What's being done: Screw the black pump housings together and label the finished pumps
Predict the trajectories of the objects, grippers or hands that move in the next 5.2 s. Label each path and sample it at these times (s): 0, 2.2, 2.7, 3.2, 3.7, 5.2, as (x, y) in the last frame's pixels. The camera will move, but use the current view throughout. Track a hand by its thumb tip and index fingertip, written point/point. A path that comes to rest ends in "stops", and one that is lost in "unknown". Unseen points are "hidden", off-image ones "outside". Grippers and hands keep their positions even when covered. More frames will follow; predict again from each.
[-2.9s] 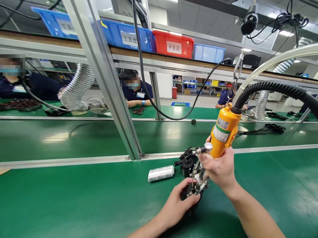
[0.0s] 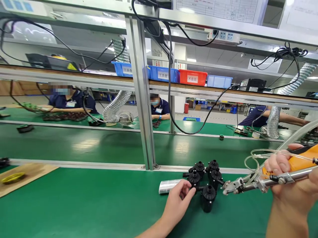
orange electric screwdriver: (293, 165) hidden hidden (271, 148) (249, 147) (232, 147)
black pump housing: (208, 197) (198, 181) stops
black pump housing: hidden outside outside (202, 209) stops

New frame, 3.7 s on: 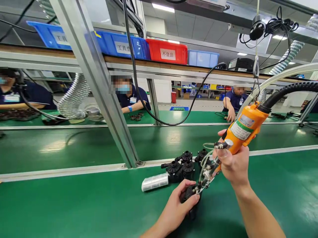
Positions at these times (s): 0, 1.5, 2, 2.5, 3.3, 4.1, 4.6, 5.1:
orange electric screwdriver: (238, 136) (220, 137) (258, 138) (209, 147) (271, 139) (226, 139) (219, 142) hidden
black pump housing: (191, 200) (192, 202) (197, 206) (196, 209) (193, 197) (189, 202) (191, 202) (197, 204)
left hand: (201, 196)/(197, 189) (197, 200)/(196, 187) (207, 233)/(204, 191) (208, 229)/(205, 205) (196, 201)/(193, 186) (197, 206)/(196, 190) (196, 206)/(196, 189) (204, 212)/(199, 191)
right hand: (213, 147)/(220, 137) (197, 150)/(208, 141) (241, 153)/(234, 138) (175, 175)/(195, 155) (240, 144)/(248, 136) (198, 155)/(211, 146) (191, 160)/(206, 148) unknown

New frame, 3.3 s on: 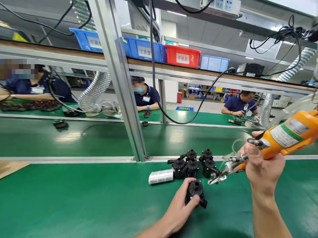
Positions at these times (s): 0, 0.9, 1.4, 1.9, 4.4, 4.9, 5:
orange electric screwdriver: (276, 142) (233, 139) (226, 142) hidden (291, 162) (293, 157) (293, 156)
black pump housing: (196, 194) (193, 198) (194, 197) (200, 200) (203, 181) stops
left hand: (199, 197)/(196, 184) (199, 202)/(199, 188) (199, 202)/(199, 186) (206, 208)/(202, 189) (186, 188)/(192, 176) outside unknown
right hand: (246, 144)/(253, 139) (206, 152)/(218, 145) (200, 156)/(213, 146) unknown

